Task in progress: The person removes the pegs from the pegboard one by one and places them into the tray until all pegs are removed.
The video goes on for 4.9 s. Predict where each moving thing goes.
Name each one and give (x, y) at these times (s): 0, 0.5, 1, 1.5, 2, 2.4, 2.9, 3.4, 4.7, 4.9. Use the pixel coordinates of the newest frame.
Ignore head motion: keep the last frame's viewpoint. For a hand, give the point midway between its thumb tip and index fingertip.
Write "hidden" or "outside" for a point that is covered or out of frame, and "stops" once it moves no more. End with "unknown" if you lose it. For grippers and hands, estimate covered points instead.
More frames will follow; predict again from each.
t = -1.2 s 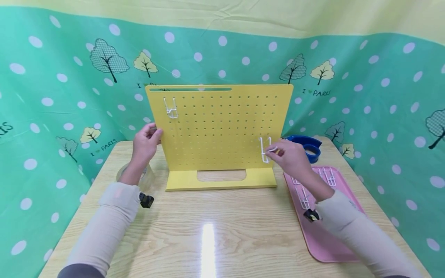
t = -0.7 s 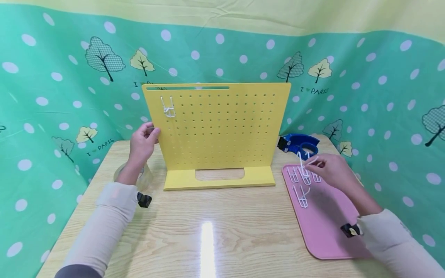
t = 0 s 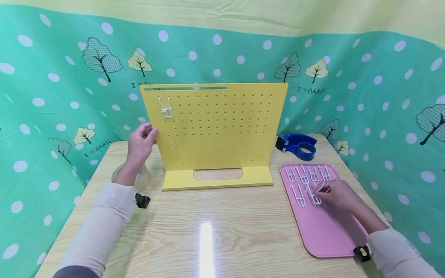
white metal peg hook: (166, 109) (166, 109) (166, 109) (166, 109) (166, 109) (166, 109) (166, 109) (166, 109) (176, 119) (194, 125)
right hand: (314, 197) (313, 200) (321, 195) (319, 173) (287, 152) (247, 131) (198, 114) (164, 110) (172, 119) (191, 126)

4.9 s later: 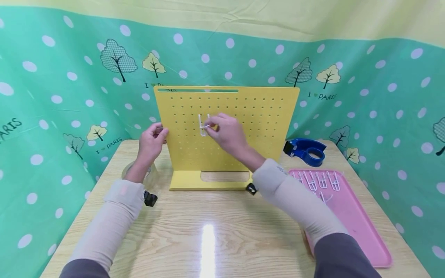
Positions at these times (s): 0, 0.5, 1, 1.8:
white metal peg hook: (204, 127) (262, 145) (309, 167) (336, 200)
right hand: (202, 127) (262, 146) (310, 167) (335, 202)

